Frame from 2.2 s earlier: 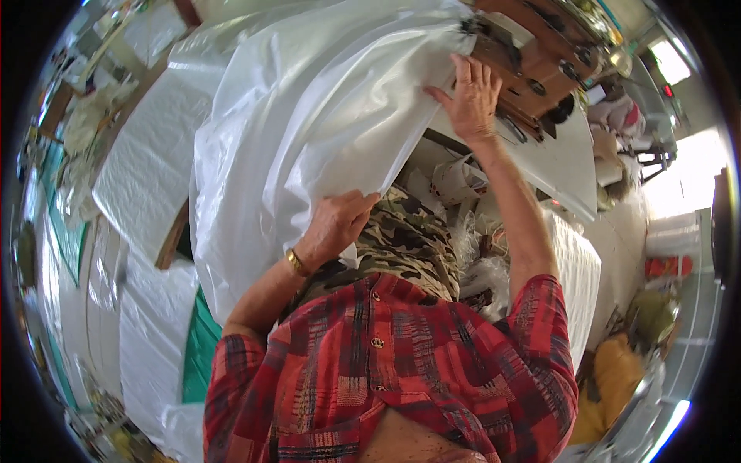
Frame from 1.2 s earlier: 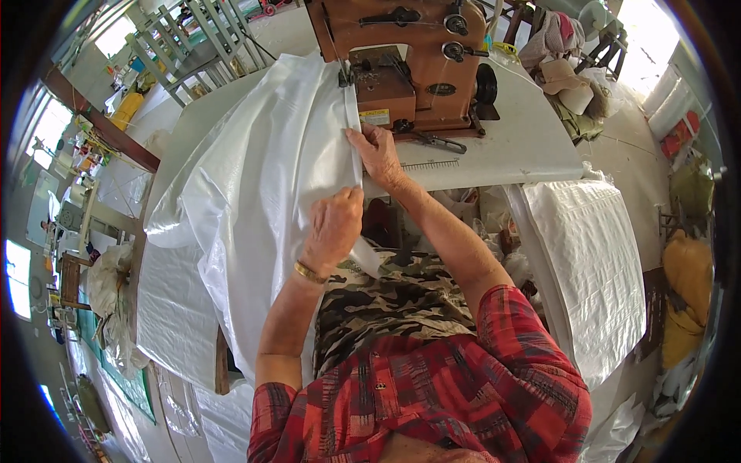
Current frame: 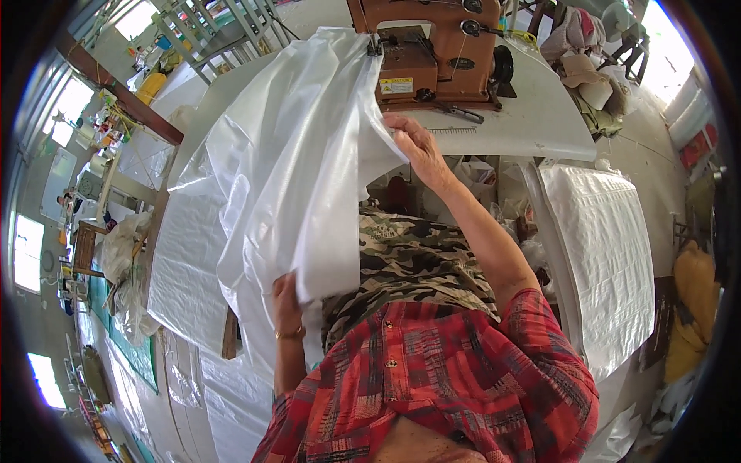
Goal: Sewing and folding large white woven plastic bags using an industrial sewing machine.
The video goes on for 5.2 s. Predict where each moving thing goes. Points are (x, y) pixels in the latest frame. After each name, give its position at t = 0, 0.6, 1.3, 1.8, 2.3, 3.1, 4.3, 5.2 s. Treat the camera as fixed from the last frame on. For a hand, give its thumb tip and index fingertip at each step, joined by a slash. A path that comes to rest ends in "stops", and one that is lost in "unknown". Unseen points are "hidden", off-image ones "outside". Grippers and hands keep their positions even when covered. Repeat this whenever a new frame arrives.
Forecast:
large white plastic bag: (295, 162) (296, 178) (295, 185) (290, 172) (295, 181) (294, 193) stops
left hand: (287, 275)/(293, 274) (314, 285)/(325, 284) (333, 266)/(325, 249) (305, 226)/(307, 232) (313, 214)/(312, 218) (358, 237)/(356, 224) (350, 234)/(355, 234) (352, 218)/(352, 223)
right hand: (397, 134)/(387, 123) (424, 164)/(432, 165) (336, 293)/(339, 275) (352, 140)/(367, 124) (366, 227)/(366, 228) (370, 256)/(381, 255) (361, 269)/(362, 260) (404, 154)/(409, 154)

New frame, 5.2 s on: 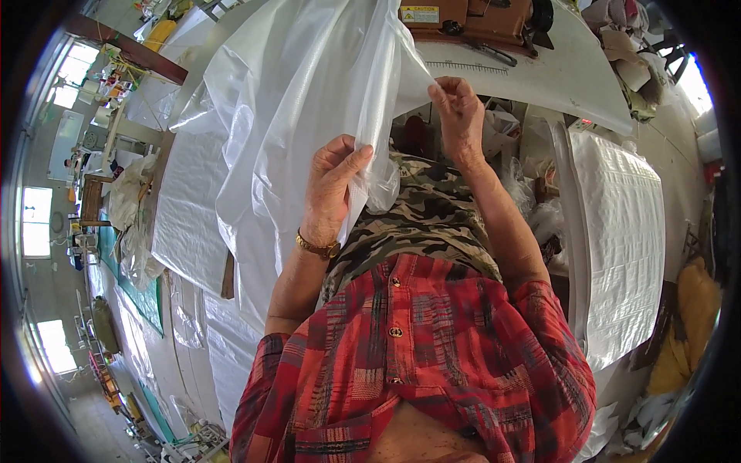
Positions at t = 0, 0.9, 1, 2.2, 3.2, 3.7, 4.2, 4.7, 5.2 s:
large white plastic bag: (307, 116) (283, 118) (281, 120) (287, 140) (296, 114) (292, 134) (290, 138) (287, 140) (283, 138)
left hand: (365, 147)/(364, 153) (373, 147)/(383, 106) (373, 148)/(384, 105) (369, 79)/(376, 91) (386, 106)/(377, 109) (397, 110)/(394, 115) (396, 111)/(378, 92) (376, 110)/(375, 89) (380, 106)/(381, 88)
right hand: (432, 87)/(437, 88) (407, 102)/(396, 87) (406, 102)/(393, 87) (396, 114)/(375, 94) (408, 123)/(403, 117) (407, 99)/(396, 96) (405, 102)/(396, 98) (388, 76)/(380, 70) (390, 61)/(386, 47)

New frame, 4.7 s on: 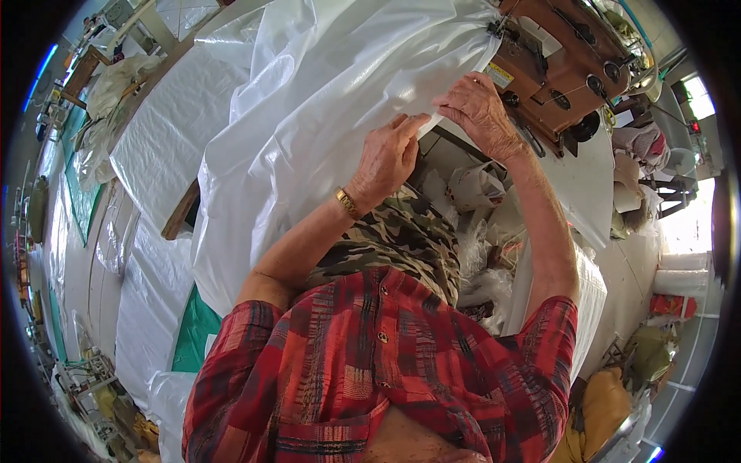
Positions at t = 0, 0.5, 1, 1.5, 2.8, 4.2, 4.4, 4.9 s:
large white plastic bag: (318, 116) (314, 112) (342, 80) (345, 66) (351, 62) (348, 60) (336, 73) (325, 77)
left hand: (416, 135)/(427, 117) (421, 133)/(432, 119) (432, 128)/(435, 123) (471, 72)/(469, 70) (469, 71)/(474, 66) (410, 31)/(403, 32) (407, 33)/(403, 32) (416, 32)/(410, 31)
right hand: (443, 112)/(438, 101) (451, 99)/(454, 85) (470, 77)/(478, 67) (486, 68)/(486, 50) (489, 67)/(491, 48) (493, 44)/(499, 29) outside outside

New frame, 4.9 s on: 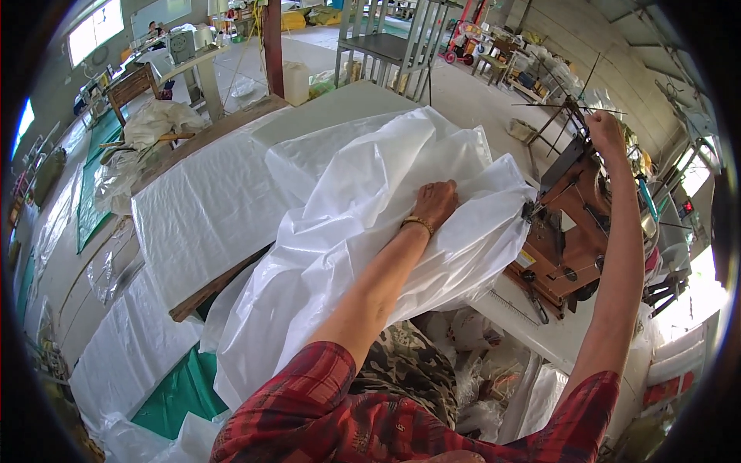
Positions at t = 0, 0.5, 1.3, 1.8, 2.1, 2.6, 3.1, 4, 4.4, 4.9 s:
large white plastic bag: (365, 226) (357, 236) (397, 225) (406, 224) (404, 226) (402, 226) (398, 227) (386, 227) (390, 229) (394, 230)
black sewing machine handwheel: (587, 287) (587, 287) (587, 287) (587, 287) (587, 287) (587, 287) (585, 286) (574, 275) stops
left hand: (454, 196)/(449, 194) (450, 197)/(449, 195) (420, 193)/(412, 192) (495, 170)/(499, 149) (506, 186)/(511, 178) (513, 188)/(510, 178) (508, 184)/(508, 175) (494, 174)/(490, 169) (495, 182)/(492, 174) (501, 176)/(496, 172)
right hand: (585, 115)/(591, 124) (589, 124)/(598, 136) (500, 273)/(504, 268) (491, 273)/(491, 274) (489, 272)/(488, 277) (488, 275)/(488, 281) (600, 285)/(600, 292) (592, 262)/(586, 271) stops

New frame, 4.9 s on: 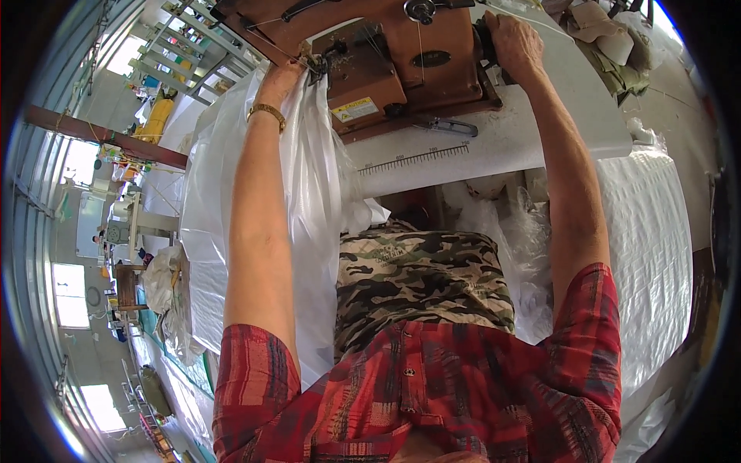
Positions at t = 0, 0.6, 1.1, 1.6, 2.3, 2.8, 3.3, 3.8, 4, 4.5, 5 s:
large white plastic bag: (280, 197) (284, 195) (287, 193) (284, 197) (280, 194) (253, 221) (269, 213) (233, 260) (223, 261) (206, 262) (242, 241)
left hand: (300, 61)/(301, 60) (307, 60)/(302, 58) (299, 64)/(297, 61) (300, 69)/(297, 64) (288, 82)/(282, 83) (288, 153)/(275, 130) (386, 316)/(388, 306) (343, 301)/(339, 289) (280, 317)/(272, 308) (166, 318)/(155, 318) (191, 314)/(183, 310)
right hand: (487, 16)/(500, 30) (483, 19)/(493, 32) (485, 31)/outside (475, 9)/(489, 20) (475, 7)/(486, 20) (487, 14)/(503, 21) (342, 235)/(340, 221) (214, 270)/(213, 257) (210, 270)/(220, 257) (286, 307)/(281, 288) (339, 351)/(318, 335)

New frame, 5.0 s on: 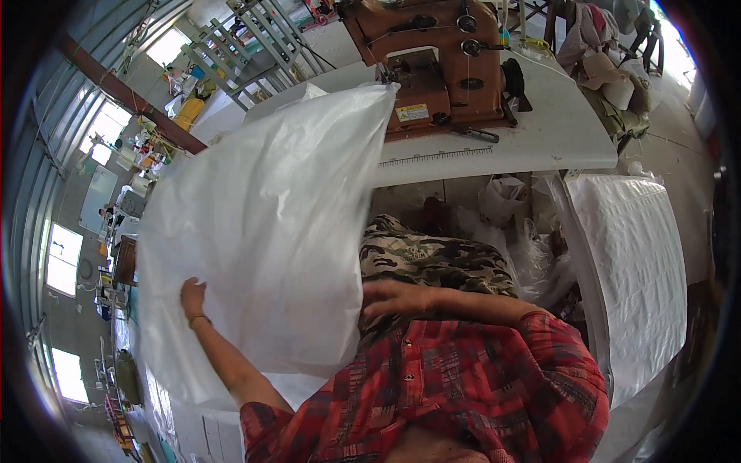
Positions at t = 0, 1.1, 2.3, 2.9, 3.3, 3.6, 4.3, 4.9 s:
large white plastic bag: (272, 226) (302, 238) (308, 235) (314, 239) (315, 238) (312, 243) (315, 237) (322, 232)
left hand: (203, 282)/(195, 278) (287, 189)/(283, 178) (280, 161)/(281, 140) (354, 229)/(350, 200) (337, 220)/(324, 188) (330, 209)/(320, 184) (316, 197)/(312, 179) (332, 227)/(333, 219)
right hand: (368, 315)/(347, 301) (395, 270)/(390, 271) (377, 197)/(391, 205) (387, 225)/(390, 217) (439, 244)/(440, 243) (368, 194)/(363, 182) (350, 212)/(348, 219) (383, 227)/(388, 231)

